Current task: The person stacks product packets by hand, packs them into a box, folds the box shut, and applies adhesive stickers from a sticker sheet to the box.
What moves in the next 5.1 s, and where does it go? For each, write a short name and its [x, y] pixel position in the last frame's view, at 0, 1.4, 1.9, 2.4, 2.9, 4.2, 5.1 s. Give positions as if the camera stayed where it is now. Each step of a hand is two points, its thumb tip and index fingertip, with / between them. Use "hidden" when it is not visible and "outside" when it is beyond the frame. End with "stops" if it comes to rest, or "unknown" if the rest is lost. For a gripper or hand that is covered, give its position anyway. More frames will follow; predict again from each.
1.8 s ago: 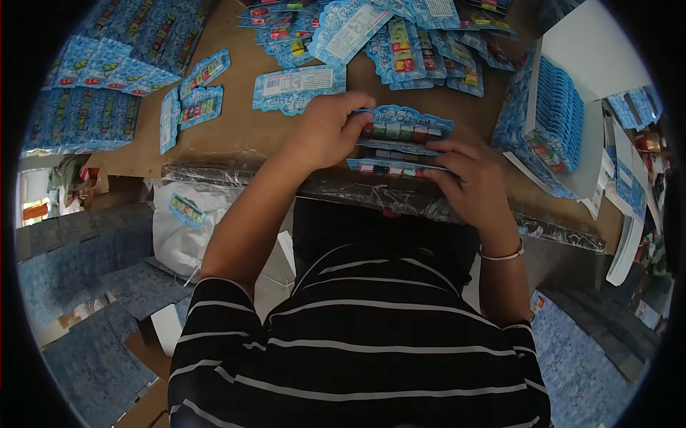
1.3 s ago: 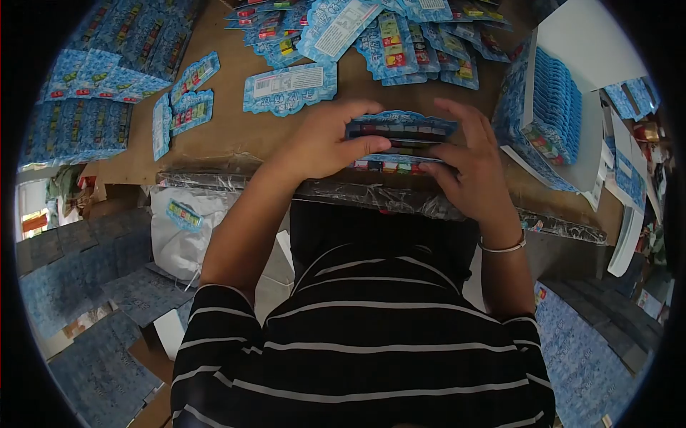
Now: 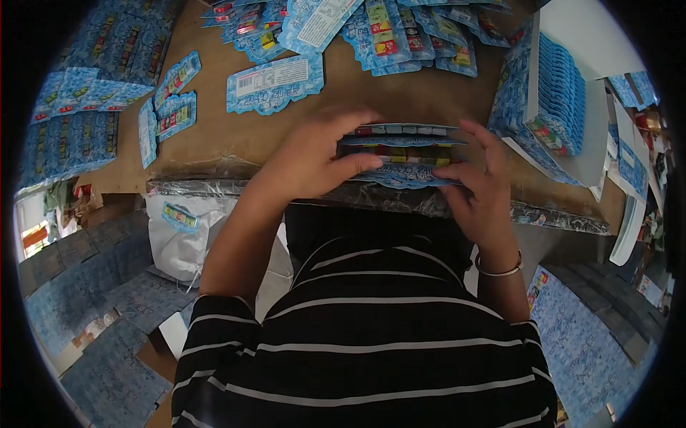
stack of blue product packets: [403, 154] [384, 102] [396, 107] [403, 124] [408, 132] [424, 108] [432, 117]
left hand: [379, 166]/[381, 124] [368, 142]/[345, 99] [387, 159]/[358, 99] [378, 159]/[367, 69] [379, 154]/[376, 91] [396, 123]/[423, 71] [399, 140]/[419, 86]
right hand: [443, 185]/[441, 172] [556, 157]/[563, 149] [403, 135]/[407, 112] [424, 153]/[457, 84] [434, 163]/[470, 97] [458, 140]/[470, 86] [456, 142]/[469, 97]

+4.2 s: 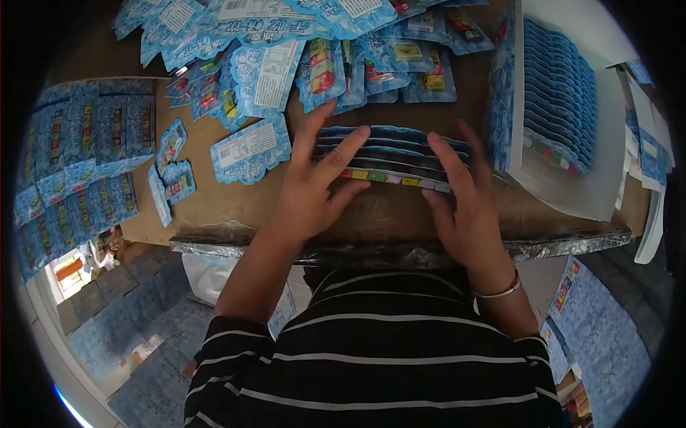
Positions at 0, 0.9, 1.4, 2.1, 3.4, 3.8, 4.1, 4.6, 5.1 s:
stack of blue product packets: [392, 157] [399, 171] [416, 168] [585, 184] [551, 187] [540, 228] [533, 213] [533, 213] hidden
blue display box with lid: [555, 102] [555, 102] [555, 102] [555, 102] [554, 126] [552, 158] [544, 148] [544, 145] [534, 130]
blue scalloped product packet: hidden [385, 131] [408, 136] hidden [402, 148] stops
left hand: [362, 184]/[371, 132] [366, 204]/[371, 149] [382, 199]/[399, 167] [563, 206]/[583, 151] [532, 73]/[531, 73] [549, 118]/[532, 52] [557, 146]/[548, 69] [543, 108]/[544, 57] [539, 67]/[547, 35]
right hand: [431, 193]/[430, 137] [428, 196]/[431, 150] [495, 269]/[533, 252] [537, 251]/[570, 228] [619, 176]/[598, 134] [608, 200]/[619, 155] [568, 177]/[592, 139] [583, 170]/[612, 136] [589, 112]/[601, 95]

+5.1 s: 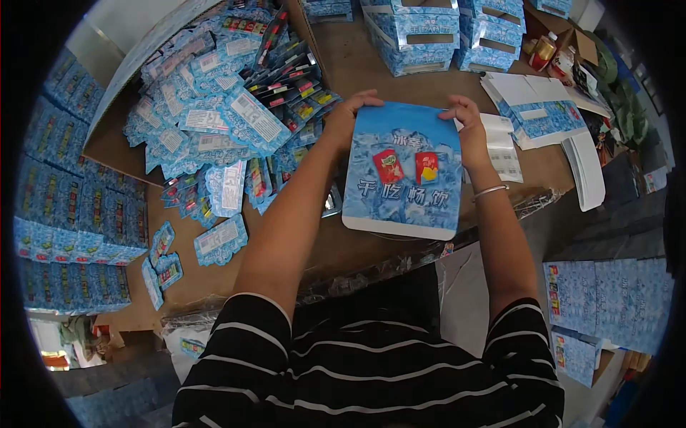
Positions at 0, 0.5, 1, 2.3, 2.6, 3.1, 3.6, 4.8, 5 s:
white sticker sheet: [496, 133] [496, 133] [496, 133] [496, 133] [480, 134] [509, 110] [396, 268] [384, 280] [380, 288]
left hand: [380, 125]/[380, 100] [372, 232]/[391, 201] [373, 238]/[381, 216] [376, 234]/[385, 211] [439, 241]/[457, 212] [443, 236]/[458, 202] [404, 230]/[404, 217] [379, 254]/[380, 246] [379, 254]/[380, 244]
right hand: [434, 130]/[438, 111] [432, 227]/[427, 186] [432, 235]/[421, 211] [429, 235]/[423, 217] [503, 150]/[507, 139] [538, 127]/[538, 125] [422, 232]/[421, 216] [399, 252]/[397, 246] [398, 247]/[392, 246]

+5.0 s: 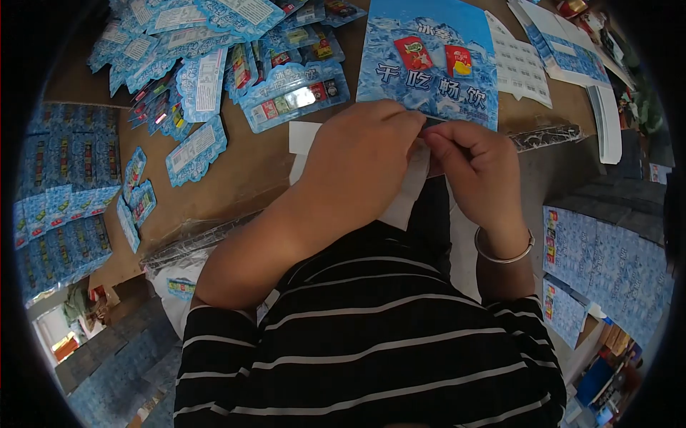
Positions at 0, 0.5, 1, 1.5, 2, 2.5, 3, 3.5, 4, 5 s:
blue display box with lid: [430, 59] [430, 59] [429, 63] [425, 62] [427, 62] [426, 63] [427, 60] [434, 56] [432, 56] [448, 60]
white sticker sheet: [405, 193] [330, 172] [405, 196] [409, 194] [405, 193] [393, 185] [391, 180] [402, 189] [406, 178] [434, 139]
left hand: [409, 142]/[412, 128] [417, 159]/[425, 147] [427, 121]/[431, 115] unknown
right hand: [434, 137]/[425, 135] [435, 141]/[428, 138] [441, 147]/[436, 125] [440, 147]/[438, 125] [442, 148]/[437, 126] [443, 150]/[461, 95] [445, 149]/[467, 96] [447, 147]/[469, 98] [448, 144]/[469, 96] [490, 146]/[495, 116]

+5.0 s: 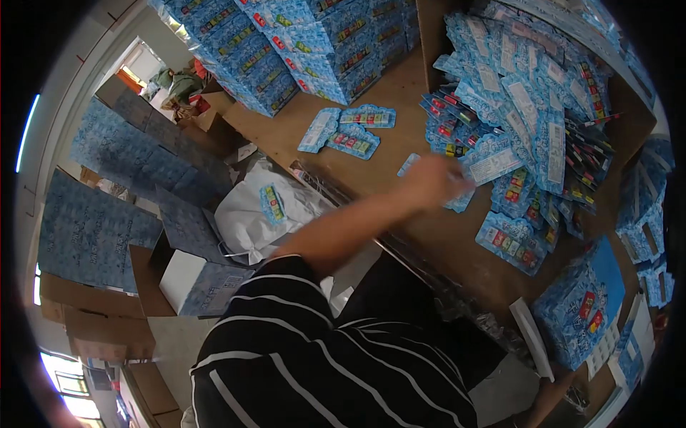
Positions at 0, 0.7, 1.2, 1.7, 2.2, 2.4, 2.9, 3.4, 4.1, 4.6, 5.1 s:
blue display box with lid: [579, 305] [579, 305] [581, 302] [590, 312] [350, 124] [294, 106] [288, 110] [288, 114] [299, 112] stops
white sticker sheet: [532, 338] [530, 345] [529, 341] [531, 344] [522, 311] [560, 304] [582, 309] [596, 299] [578, 290] [595, 294] [619, 315]
blue scalloped product packet: [318, 129] [388, 146] stops
blue scalloped product packet: [353, 142] [416, 171] [424, 169] stops
blue scalloped product packet: [368, 118] [432, 147] [427, 143] stops
left hand: [472, 187]/[459, 185] [404, 129]/[397, 124] [578, 298]/[549, 302] [586, 307]/[586, 286] [304, 184]/[322, 150] [279, 125]/[284, 121] [278, 117]/[279, 124] [297, 129]/[266, 126] [293, 129]/[288, 110] [295, 128]/[286, 106] [405, 206]/[411, 174]
right hand: [548, 370]/[566, 358] [551, 368]/[554, 369] [553, 370]/[568, 353] [547, 383]/[565, 356] [566, 325]/[584, 300] [589, 326]/[602, 308] [599, 314]/[604, 300] [604, 328]/[607, 319] [594, 321]/[594, 319] [611, 326]/[610, 322] unknown

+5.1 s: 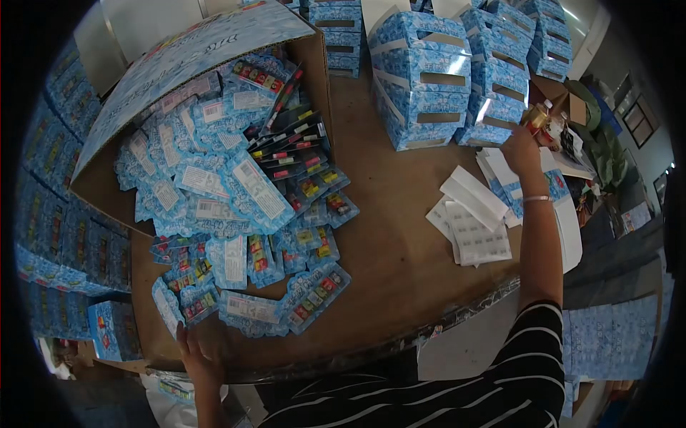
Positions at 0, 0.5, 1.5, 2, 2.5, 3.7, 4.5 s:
blue display box with lid: [420, 41] [404, 37] [412, 16] [421, 185] [389, 248] stops
blue scalloped product packet: [252, 314] [252, 314] [252, 314] [252, 314] [261, 314] [239, 339] [248, 354]
blue scalloped product packet: [314, 295] [314, 295] [314, 295] [314, 295] [314, 295] [246, 309] [255, 307]
left hand: [212, 346]/[190, 325] [216, 350]/[207, 333] [219, 346]/[217, 340] [223, 345]/[219, 339] [253, 329]/[246, 303] [261, 366]/[234, 335] [224, 354]/[217, 341]
right hand: [504, 143]/[510, 122] [449, 56]/[431, 22] [454, 12]/[459, 6] [445, 260]/[447, 254] [344, 335]/[325, 311] [243, 339]/[255, 327] [260, 325]/[266, 316]

